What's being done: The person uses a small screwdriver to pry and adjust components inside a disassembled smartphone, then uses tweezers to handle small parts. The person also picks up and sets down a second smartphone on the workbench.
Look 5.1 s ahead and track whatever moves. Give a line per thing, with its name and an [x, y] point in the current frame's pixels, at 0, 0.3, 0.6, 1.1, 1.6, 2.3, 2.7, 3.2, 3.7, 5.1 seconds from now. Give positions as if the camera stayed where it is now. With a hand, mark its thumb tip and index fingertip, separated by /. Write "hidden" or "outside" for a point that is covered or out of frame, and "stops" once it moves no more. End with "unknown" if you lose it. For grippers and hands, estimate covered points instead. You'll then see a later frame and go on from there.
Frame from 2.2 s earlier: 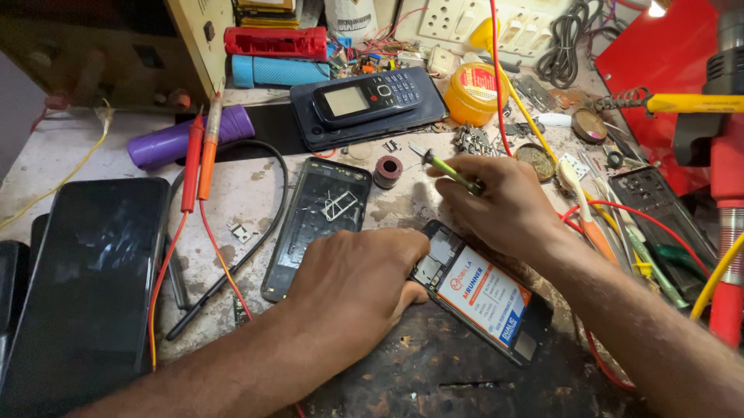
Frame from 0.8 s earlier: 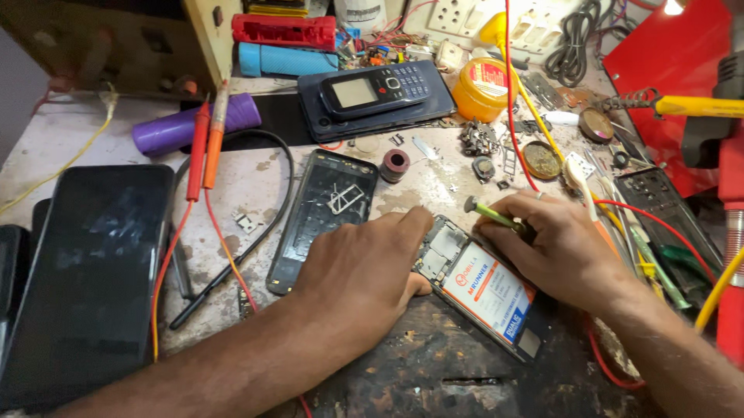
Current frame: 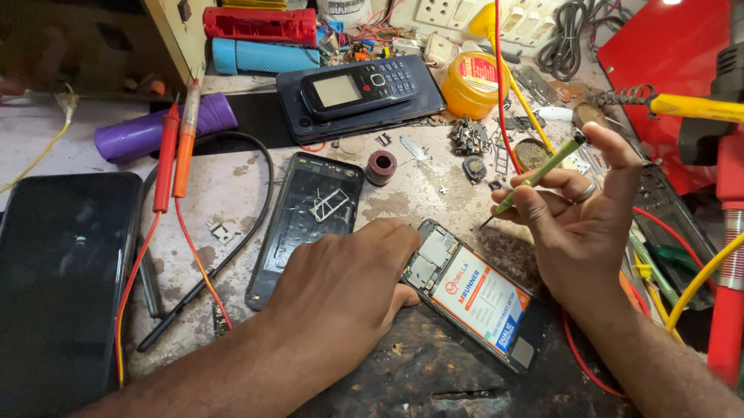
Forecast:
green precision screwdriver: [535, 178] [533, 178] [531, 176] [512, 179] [491, 168] [430, 228] [416, 231] [417, 217] [422, 217] [512, 192]
opened smartphone with orange and white battery: [472, 293] [471, 291] [471, 290] [469, 294] [461, 297] [457, 298] [453, 304] [455, 296] [453, 295] [464, 291]
left hand: [422, 299]/[406, 258] [415, 300]/[404, 251] [419, 296]/[406, 235] [421, 297]/[411, 236] [409, 242]/[406, 240] [425, 376]/[403, 362] [430, 366]/[413, 324] [433, 362]/[413, 328] [430, 359]/[410, 327] [429, 348]/[410, 329]
right hand: [518, 191]/[585, 131] [516, 193]/[578, 136] [512, 192]/[577, 137] [501, 197]/[562, 132] [472, 187]/[552, 122] [408, 259]/[468, 197] [408, 264]/[446, 198] [406, 249]/[453, 172] [397, 256]/[447, 173] [506, 207]/[561, 148]

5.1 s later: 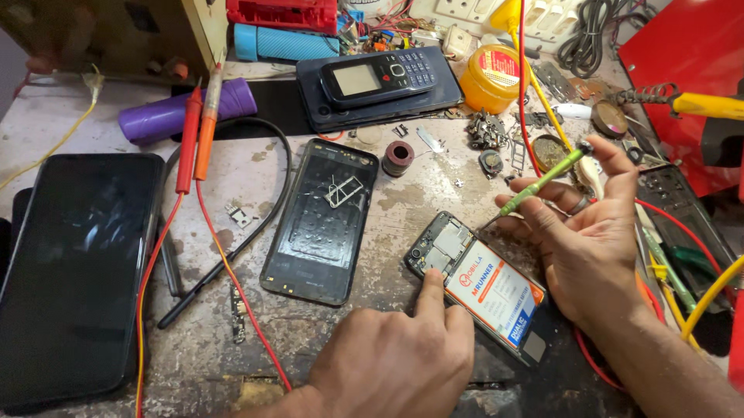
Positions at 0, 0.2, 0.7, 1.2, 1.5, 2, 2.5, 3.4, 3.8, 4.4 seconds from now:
green precision screwdriver: [535, 187] [536, 185] [539, 186] [538, 204] [535, 204] [523, 206] [521, 204] [516, 204] [519, 206] [523, 206]
left hand: [446, 341]/[427, 321] [446, 343]/[428, 314] [446, 343]/[426, 319] [444, 344]/[424, 320] [445, 343]/[425, 322] [444, 342]/[428, 316] [417, 337]/[430, 320] [416, 340]/[426, 322] [414, 341]/[425, 319] [420, 358]/[426, 329]
right hand: [528, 202]/[588, 143] [526, 204]/[587, 143] [521, 209]/[590, 148] [513, 223]/[595, 175] [505, 222]/[588, 174] [492, 223]/[572, 176] [494, 234]/[573, 187] [496, 229]/[565, 182] [499, 230]/[561, 183] [495, 228]/[574, 178]

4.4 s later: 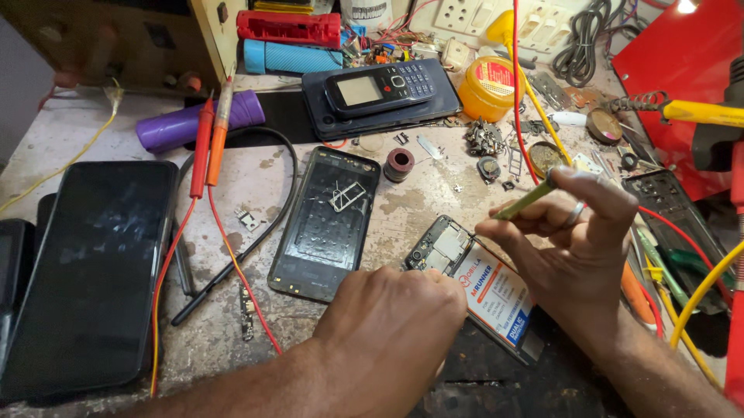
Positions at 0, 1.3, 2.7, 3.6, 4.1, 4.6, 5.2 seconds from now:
green precision screwdriver: [517, 206] [585, 198] [441, 215] [438, 229] [439, 234] [450, 229] [443, 228]
opened smartphone with orange and white battery: [482, 288] [481, 290] [467, 286] [477, 292] [476, 288] [481, 288] [482, 292]
left hand: [422, 352]/[427, 324] [475, 258]/[465, 253] [487, 376]/[452, 285] [483, 384]/[450, 299] [484, 370]/[446, 295] [444, 337]/[448, 297] [439, 337]/[442, 315]
right hand: [492, 228]/[563, 178] [533, 220]/[560, 190] [430, 243]/[473, 174] [456, 245]/[487, 206] [450, 234]/[481, 210] [467, 220]/[510, 205] [446, 243]/[489, 202]

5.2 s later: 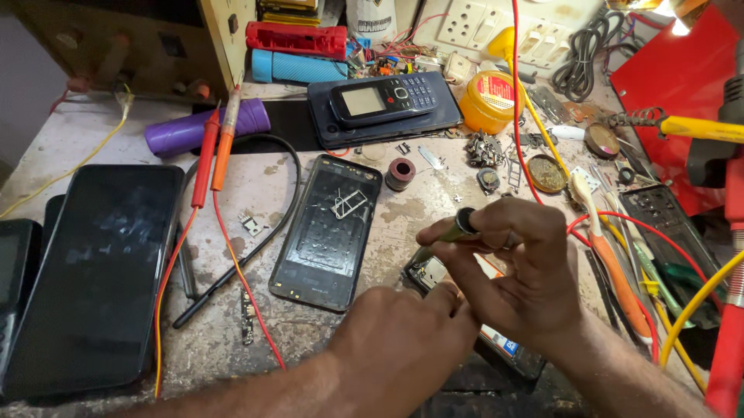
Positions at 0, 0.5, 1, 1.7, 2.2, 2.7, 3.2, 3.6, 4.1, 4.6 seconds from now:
green precision screwdriver: [442, 240] [437, 250] [591, 156] [589, 222] [612, 227] [596, 262] [587, 271] [578, 277] [578, 266] [582, 271]
opened smartphone with orange and white battery: [479, 304] [479, 309] [478, 294] [482, 294] [464, 285] [465, 283] [461, 281] stops
left hand: [436, 348]/[440, 327] [436, 333]/[427, 334] [429, 317]/[428, 314] [465, 256]/[437, 255] [474, 335]/[459, 250] [479, 329]/[459, 233] [473, 362]/[474, 309] [473, 362]/[476, 308] [473, 361]/[475, 306] [470, 357]/[475, 306]
right hand: [445, 255]/[486, 217] [434, 271]/[480, 227] [556, 173]/[660, 121] [568, 238]/[644, 194] [593, 244]/[686, 184] [569, 281]/[665, 236] [555, 291]/[654, 255] [549, 306]/[627, 259] [558, 294]/[645, 234] [557, 294]/[649, 238]

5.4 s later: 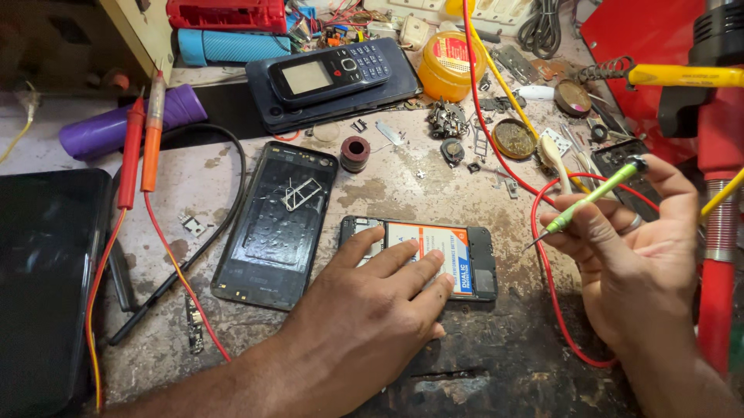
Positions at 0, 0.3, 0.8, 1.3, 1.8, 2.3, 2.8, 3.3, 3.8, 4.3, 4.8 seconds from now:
green precision screwdriver: [584, 204] [581, 205] [561, 225] [558, 227] [558, 255] [547, 241] [548, 240] [545, 245] [582, 228] [536, 257] [526, 275]
right hand: [587, 207]/[640, 163] [584, 210]/[635, 166] [545, 242]/[615, 182] [541, 246]/[611, 188] [522, 270]/[630, 234] [533, 266]/[616, 215] [535, 262]/[611, 221] [524, 271]/[596, 223] [553, 247]/[654, 194] [517, 279]/[592, 225] [509, 302]/[574, 258]

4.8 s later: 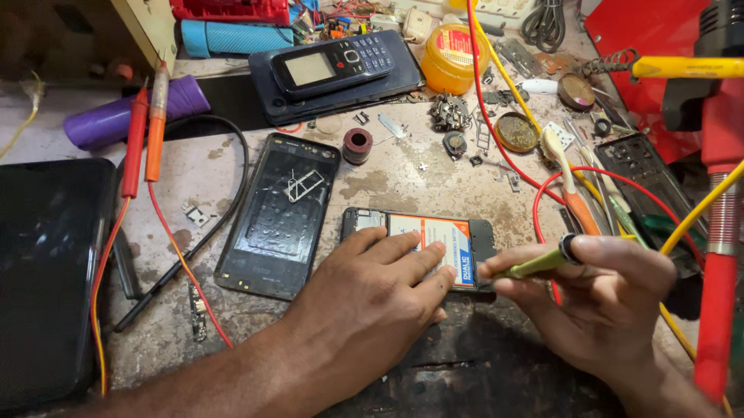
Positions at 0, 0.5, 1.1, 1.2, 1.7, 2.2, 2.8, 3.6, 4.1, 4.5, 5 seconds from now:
green precision screwdriver: [528, 268] [541, 266] [539, 271] [533, 258] [534, 265] [531, 268] [528, 237] [534, 267] [537, 271] [531, 267] [536, 275]
right hand: [510, 296]/[576, 252] [525, 278]/[610, 232] [521, 289]/[597, 248] [532, 279]/[575, 227] [528, 281]/[589, 234] [528, 283]/[592, 238] [524, 262]/[576, 187] [535, 285]/[596, 249] [515, 284]/[601, 246] [517, 291]/[576, 246] [524, 307]/[591, 270]

